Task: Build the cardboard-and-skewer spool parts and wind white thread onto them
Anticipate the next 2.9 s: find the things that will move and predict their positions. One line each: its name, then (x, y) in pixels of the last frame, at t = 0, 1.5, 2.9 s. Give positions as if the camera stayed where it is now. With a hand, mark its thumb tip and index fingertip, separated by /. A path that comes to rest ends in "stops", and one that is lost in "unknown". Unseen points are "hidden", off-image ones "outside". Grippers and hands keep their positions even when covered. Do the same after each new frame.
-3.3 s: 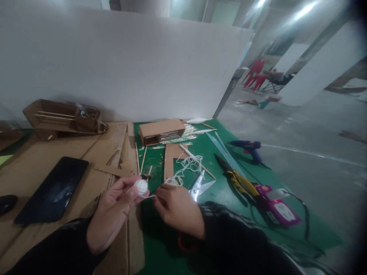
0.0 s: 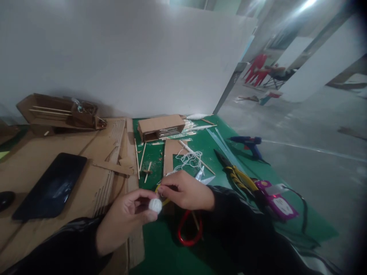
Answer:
left hand: (158, 213)/(158, 201) (150, 200)/(156, 192) (151, 199)/(157, 194)
right hand: (160, 190)/(167, 199) (159, 180)/(159, 189) (158, 185)/(157, 193)

